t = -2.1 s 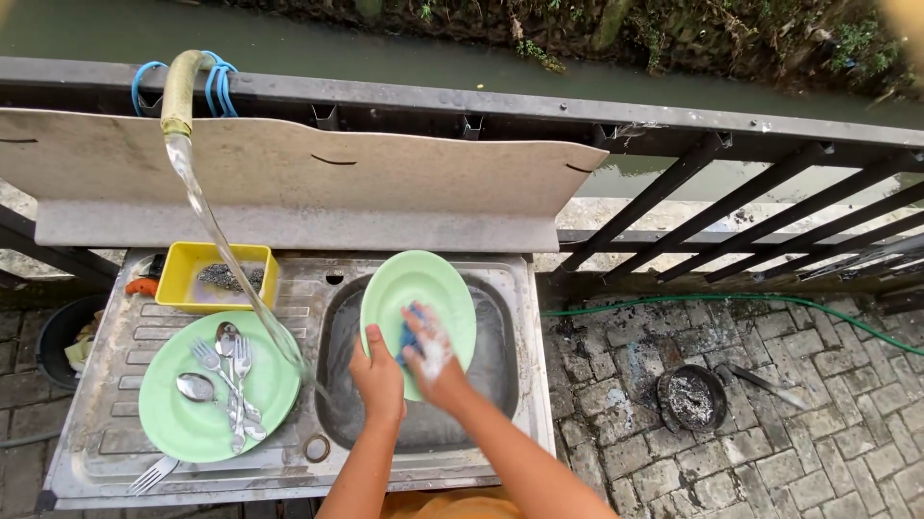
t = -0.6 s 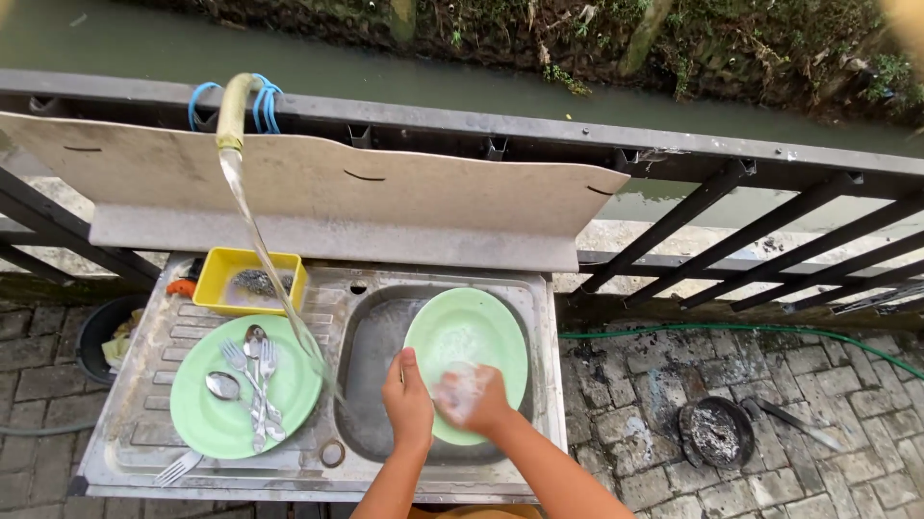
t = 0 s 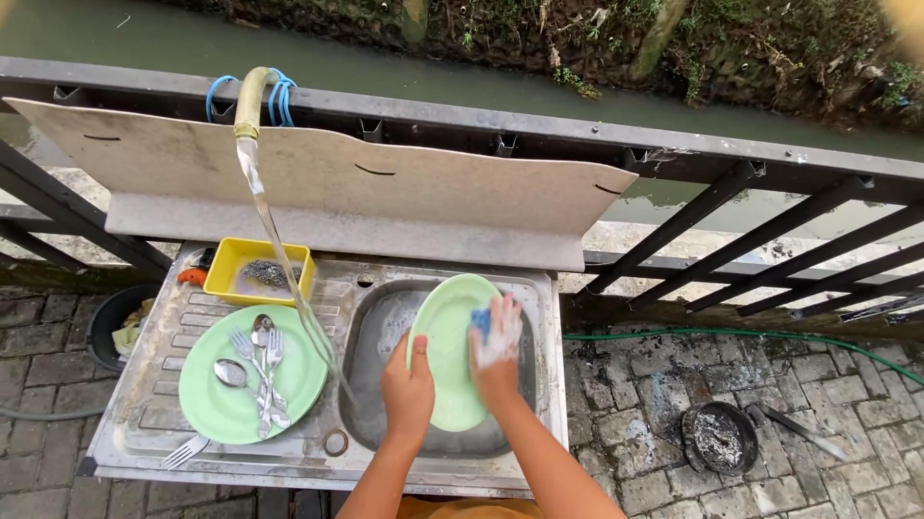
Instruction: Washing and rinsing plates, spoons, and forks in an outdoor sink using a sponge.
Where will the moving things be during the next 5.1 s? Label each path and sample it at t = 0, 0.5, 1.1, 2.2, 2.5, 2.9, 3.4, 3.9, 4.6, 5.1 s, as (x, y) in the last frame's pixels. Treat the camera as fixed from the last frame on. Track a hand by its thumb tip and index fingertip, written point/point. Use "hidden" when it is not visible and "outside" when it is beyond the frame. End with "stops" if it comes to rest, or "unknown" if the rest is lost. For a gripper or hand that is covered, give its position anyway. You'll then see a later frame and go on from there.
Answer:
green plastic plate: (456, 352) (468, 355) (435, 310) (432, 312) (464, 316) (451, 297) (466, 338) (455, 318) (444, 300) (437, 315)
blue sponge: (481, 323) (422, 315) (424, 356) (518, 303) (526, 299) (474, 301) hidden hidden (496, 335) (446, 380)
left hand: (419, 338)/(417, 328) (418, 329)/(422, 323) (394, 320)/(397, 305) (381, 330)/(386, 329) (440, 347)/(414, 329) (454, 338)/(457, 339) (411, 342)/(433, 373) (407, 320)/(431, 342) (371, 319)/(397, 318) (388, 327)/(416, 335)
right hand: (466, 336)/(486, 299) (422, 326)/(433, 292) (418, 364)/(423, 343) (508, 298)/(521, 276) (510, 314)/(513, 297) (453, 308)/(460, 287) (464, 275)/(471, 281) (424, 368)/(422, 354) (502, 338)/(501, 316) (429, 380)/(428, 369)

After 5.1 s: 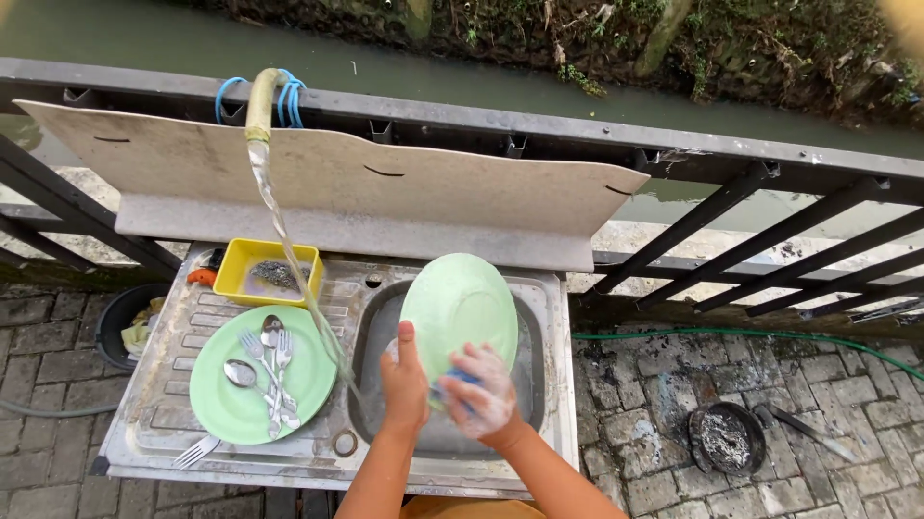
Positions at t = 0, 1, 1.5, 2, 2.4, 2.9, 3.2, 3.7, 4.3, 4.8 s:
green plastic plate: (459, 324) (411, 446) (404, 436) (355, 378) (412, 370) (406, 389) (406, 389) (406, 389) (406, 389) hidden
green plastic plate: (263, 373) (263, 373) (263, 373) (263, 373) (263, 373) (263, 373) (288, 359) (346, 356) (473, 354) (473, 349)
blue sponge: (461, 383) (270, 278) stops
bunch of spoons and forks: (273, 372) (273, 372) (273, 372) (273, 372) (273, 372) (273, 372) (273, 372) (326, 359) (471, 338) (430, 353)
left hand: (402, 327)/(430, 336) (403, 374)/(424, 373) (399, 371)/(405, 376) (414, 332)/(424, 340) (386, 341)/(393, 338) (395, 360)/(394, 360) (301, 354)/(285, 351) (315, 377)/(297, 372) (443, 384)/(428, 365) (414, 383)/(419, 375)
right hand: (443, 383)/(442, 372) (328, 263)/(330, 261) (361, 327)/(363, 337) (406, 367)/(399, 341) (487, 325)/(489, 311) (438, 349)/(445, 323) (379, 344)/(385, 326) (412, 347)/(427, 331) (490, 366)/(516, 339) (446, 382)/(446, 356)

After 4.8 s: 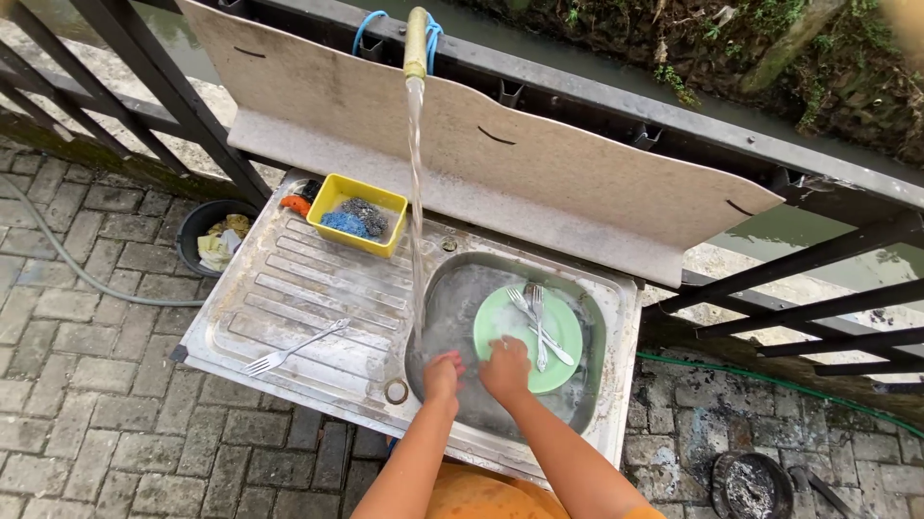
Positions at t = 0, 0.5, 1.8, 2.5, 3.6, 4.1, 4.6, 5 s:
steel wool scourer: (364, 215) (364, 215) (364, 215) (364, 215) (364, 215) (364, 215) (376, 204) (386, 195)
metal fork: (294, 347) (301, 351) hidden (515, 323) hidden hidden hidden hidden
pale green water hose: (416, 43) (416, 43) (416, 43) (416, 43) (386, 39) (381, 55) (398, 61) (420, 68)
left hand: (452, 357)/(457, 351) (333, 339)/(310, 351) (488, 320)/(492, 322) (423, 319)/(431, 311) (422, 240)/(434, 239) (366, 221)/(375, 223) (372, 216)/(347, 194) (393, 202)/(380, 197)
right hand: (485, 363)/(490, 339) (433, 326)/(430, 328) (473, 308)/(471, 294) (434, 311)/(427, 308) (421, 37)/(405, 70) (379, 119)/(379, 147) (399, 148)/(405, 173) (424, 155)/(436, 186)

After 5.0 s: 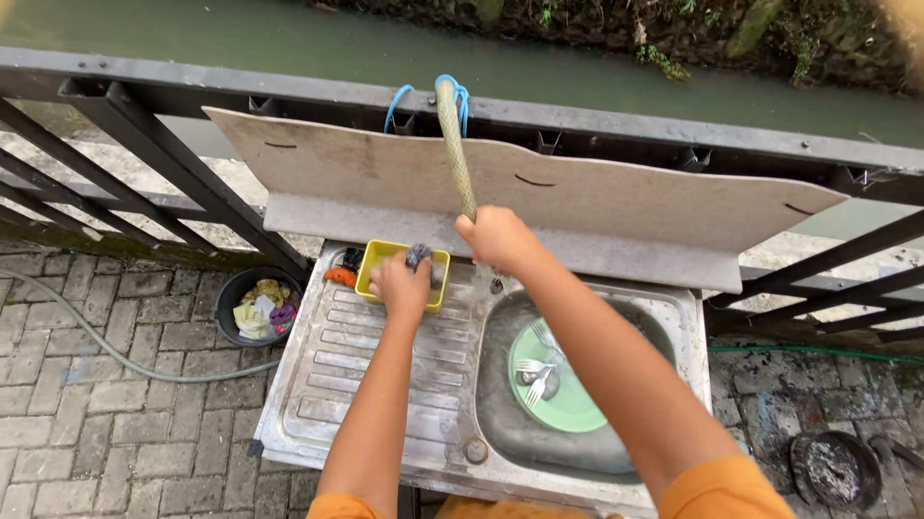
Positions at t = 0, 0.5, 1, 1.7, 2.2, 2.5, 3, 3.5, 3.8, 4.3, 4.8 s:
steel wool scourer: (420, 258) (493, 321) (487, 317) (488, 325) (480, 317) (484, 318) (489, 316) (493, 322) (462, 306) (402, 276) (402, 276)
pale green water hose: (455, 148) (455, 132) (452, 133) (452, 138) (457, 137) (458, 137) (458, 137) (460, 138) (452, 137) (444, 139) (432, 144)
left hand: (428, 262)/(413, 259) (482, 298)/(484, 300) (499, 306)/(486, 306) (494, 309)/(492, 306) (490, 302)/(487, 294) (490, 303)/(483, 285) (478, 288)/(489, 295) (485, 271)/(490, 283) (415, 246)/(427, 244) (409, 251)/(420, 243) (415, 264)/(417, 270)
right hand: (460, 219)/(477, 245) (470, 202)/(482, 225) (465, 202)/(476, 230) (468, 212)/(480, 235) (468, 209)/(479, 235) (470, 208)/(484, 234) (469, 208)/(482, 233) (472, 211)/(492, 237) (446, 210)/(453, 234) (430, 206)/(432, 234) (443, 246)/(429, 264)

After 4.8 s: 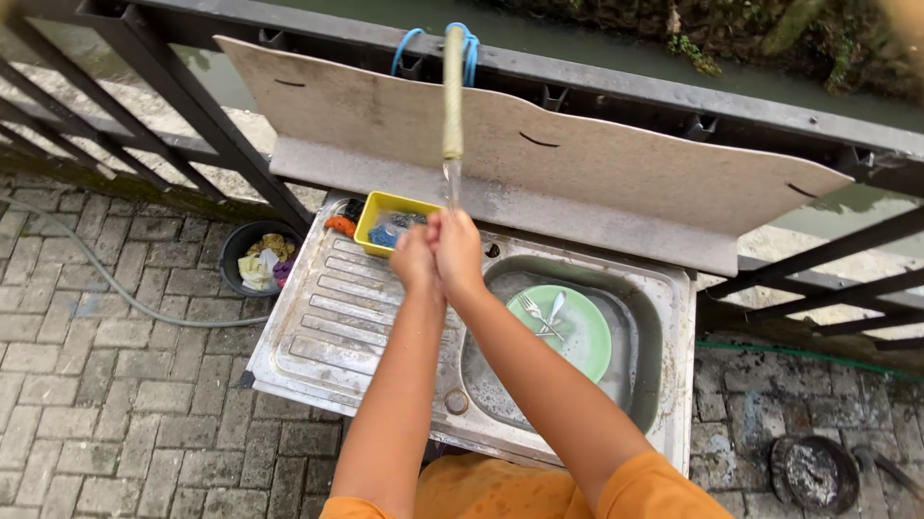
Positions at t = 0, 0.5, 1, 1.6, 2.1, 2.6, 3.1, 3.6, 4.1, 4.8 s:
left hand: (421, 225)/(423, 231) (439, 304)/(446, 290) (429, 298)/(436, 287) (432, 324)/(437, 323) (445, 323)/(456, 317) (377, 314)/(387, 308) (345, 311)/(314, 290) (464, 361)/(456, 331) (430, 338)/(446, 316) (420, 73)/(418, 83)
right hand: (450, 207)/(434, 222) (463, 296)/(445, 296) (450, 294)/(444, 290) (453, 321)/(441, 323) (472, 314)/(463, 316) (436, 300)/(409, 301) (445, 338)/(439, 342) (470, 325)/(456, 325) (440, 330)/(426, 330) (528, 278)/(518, 276)

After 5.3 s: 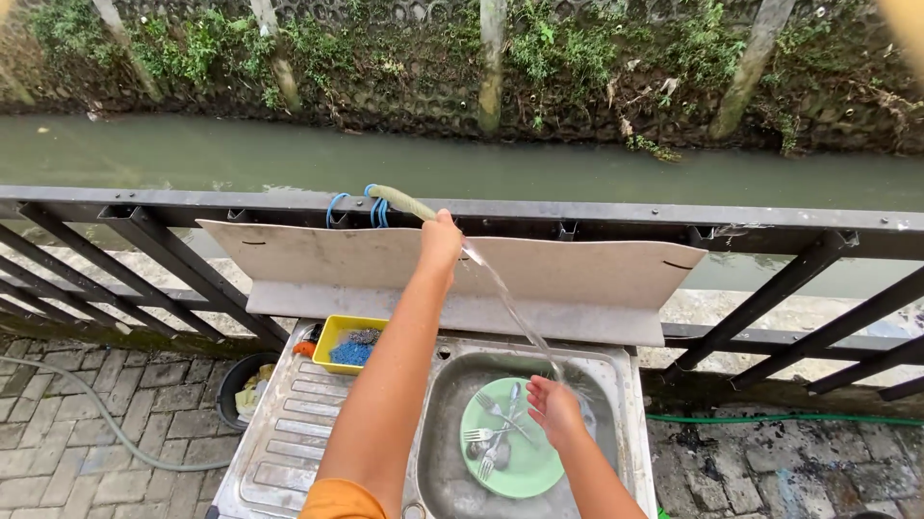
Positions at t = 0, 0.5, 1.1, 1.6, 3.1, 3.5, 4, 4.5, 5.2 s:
bunch of spoons and forks: (497, 434) (497, 434) (497, 434) (497, 434) (497, 434) (477, 446) (451, 402) (456, 419) (417, 444)
pale green water hose: (409, 205) (403, 225) (380, 193) (396, 203) (359, 199) stops
left hand: (443, 212)/(457, 231) (401, 255)/(436, 257) (405, 405)/(412, 402) (432, 410)/(441, 409) (449, 442)/(453, 447) (462, 480)/(466, 491) (498, 460)/(486, 463) (496, 456)/(481, 452) (435, 444)/(449, 440)
right hand: (542, 382)/(531, 380) (532, 379)/(525, 377) (475, 379)/(471, 382) (371, 201)/(385, 230) (486, 413)/(486, 407) (506, 443)/(502, 430) (477, 434)/(472, 405) (479, 439)/(476, 430) (438, 446)/(441, 438)

